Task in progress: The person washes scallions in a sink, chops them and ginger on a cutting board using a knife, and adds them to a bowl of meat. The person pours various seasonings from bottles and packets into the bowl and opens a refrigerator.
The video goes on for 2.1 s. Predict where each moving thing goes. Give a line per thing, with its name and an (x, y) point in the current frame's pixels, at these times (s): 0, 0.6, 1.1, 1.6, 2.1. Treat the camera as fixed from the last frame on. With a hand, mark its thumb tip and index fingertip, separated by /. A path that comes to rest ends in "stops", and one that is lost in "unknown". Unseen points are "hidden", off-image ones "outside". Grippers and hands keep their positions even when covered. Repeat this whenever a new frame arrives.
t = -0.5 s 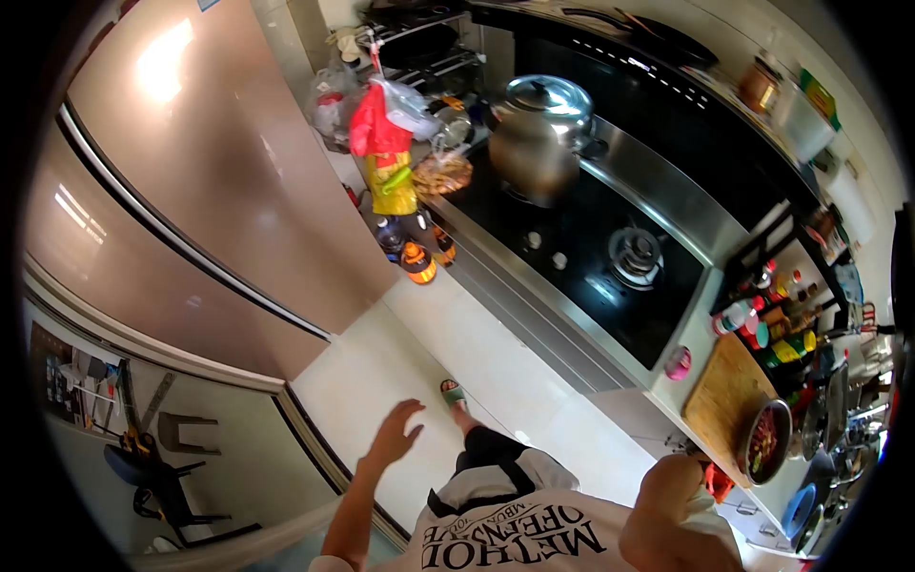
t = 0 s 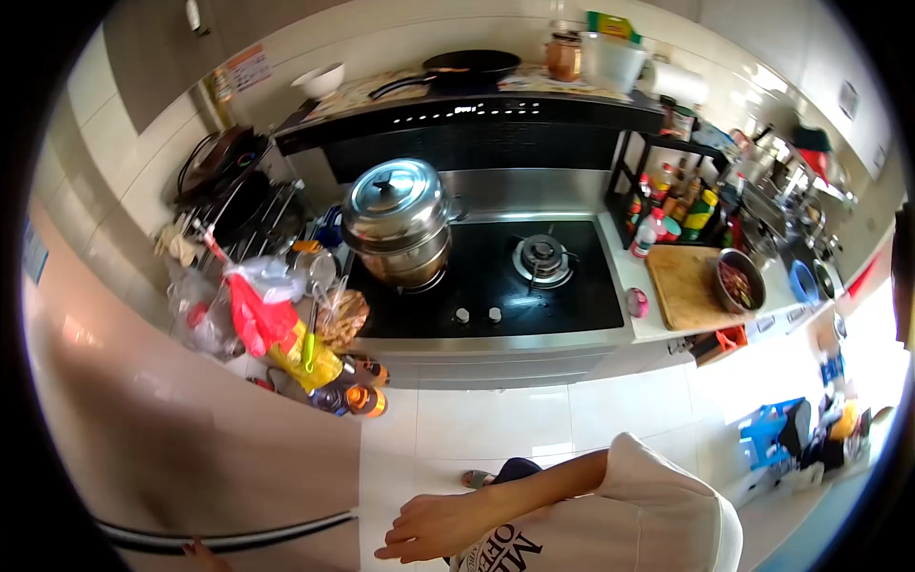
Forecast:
upper refrigerator door: (179, 422) (180, 456) (181, 440) (150, 537) (261, 413)
left hand: (192, 532)/(182, 534) (193, 479)/(184, 475) (170, 502)/(163, 497) (253, 552)/(216, 540) outside
right hand: (409, 557)/(380, 548) outside unknown

